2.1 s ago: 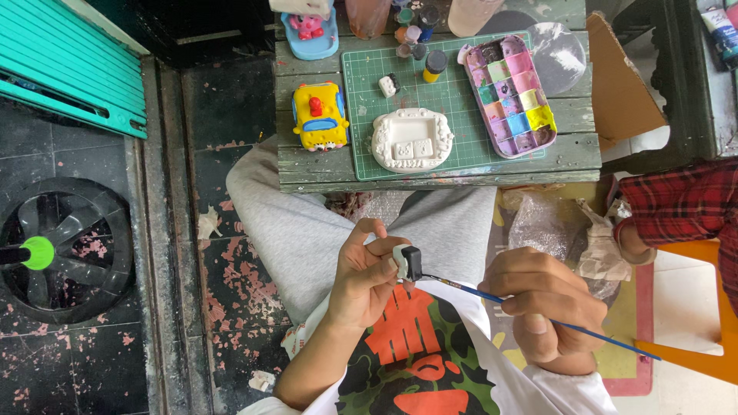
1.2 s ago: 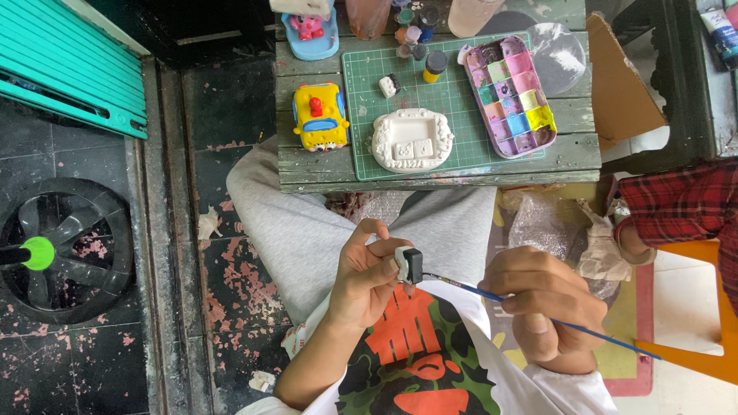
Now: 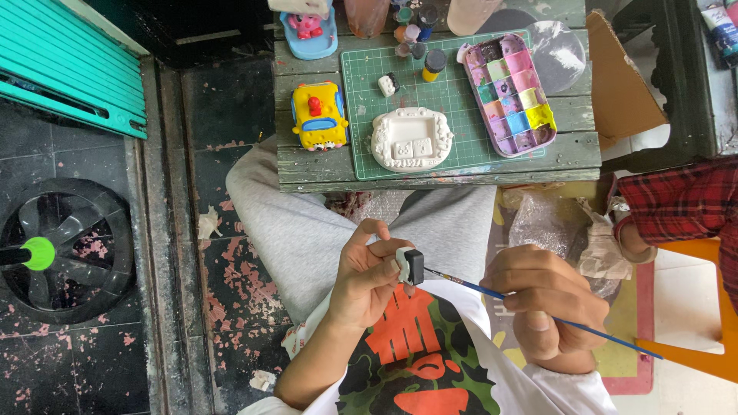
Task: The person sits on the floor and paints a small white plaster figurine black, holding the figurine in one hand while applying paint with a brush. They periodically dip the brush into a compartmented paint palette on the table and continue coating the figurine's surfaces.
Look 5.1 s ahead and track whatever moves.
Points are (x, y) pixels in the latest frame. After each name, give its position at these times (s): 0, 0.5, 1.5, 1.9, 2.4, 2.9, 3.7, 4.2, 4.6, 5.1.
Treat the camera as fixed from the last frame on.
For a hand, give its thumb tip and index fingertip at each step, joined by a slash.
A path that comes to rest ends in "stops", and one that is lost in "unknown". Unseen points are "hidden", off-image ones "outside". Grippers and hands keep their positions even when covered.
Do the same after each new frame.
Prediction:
small black and white plaster figurine: (411, 265) (410, 265) (410, 264) (410, 264) (410, 265) (410, 259) (407, 253) (406, 248) (407, 248) (419, 228)
thin blue paintbrush: (543, 312) (543, 309) (534, 321) (532, 322) (540, 328) (533, 323) (524, 316) (523, 313) (520, 310) (587, 196)
left hand: (391, 265)/(386, 234) (392, 264)/(386, 234) (392, 265)/(386, 235) (392, 265)/(386, 234) (392, 264)/(386, 234) (394, 263)/(387, 232) (393, 255)/(386, 226) (395, 254)/(387, 224) (395, 255)/(389, 228) (404, 233)/(405, 218)
right hand: (537, 311)/(514, 297) (533, 303)/(511, 296) (524, 315)/(508, 302) (521, 316)/(508, 303) (526, 323)/(513, 307) (525, 318)/(503, 304) (513, 312)/(497, 301) (515, 311)/(499, 297) (515, 308)/(499, 292) (580, 176)/(566, 178)

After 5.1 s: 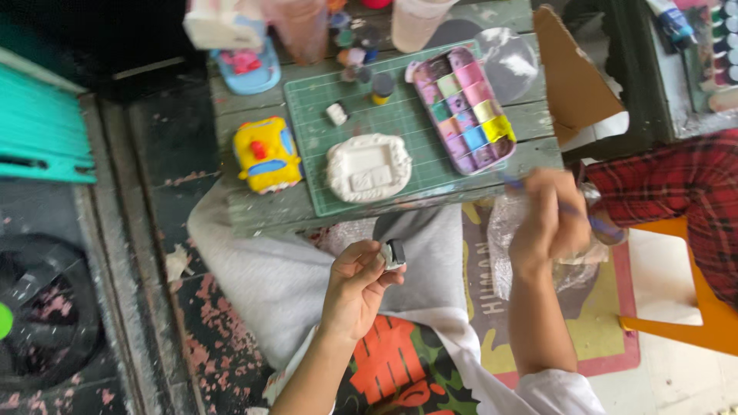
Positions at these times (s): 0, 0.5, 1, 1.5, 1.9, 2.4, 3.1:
small black and white plaster figurine: (392, 255) (412, 242) (435, 254) (437, 250) (435, 250) (435, 252) (400, 212)
thin blue paintbrush: (556, 205) (530, 133) (525, 122) (527, 99) (523, 102) (519, 103) (580, 112)
left hand: (377, 262)/(376, 247) (396, 245)/(402, 228) (418, 259)/(426, 243) (423, 260)/(427, 237) (421, 261)/(424, 240) (418, 260)/(421, 242) (387, 229)/(384, 211)
right hand: (546, 185)/(533, 188) (527, 123)/(516, 125) (511, 111)/(505, 116) (531, 86)/(512, 100) (520, 90)/(505, 102) (515, 90)/(499, 107) (594, 101)/(569, 114)

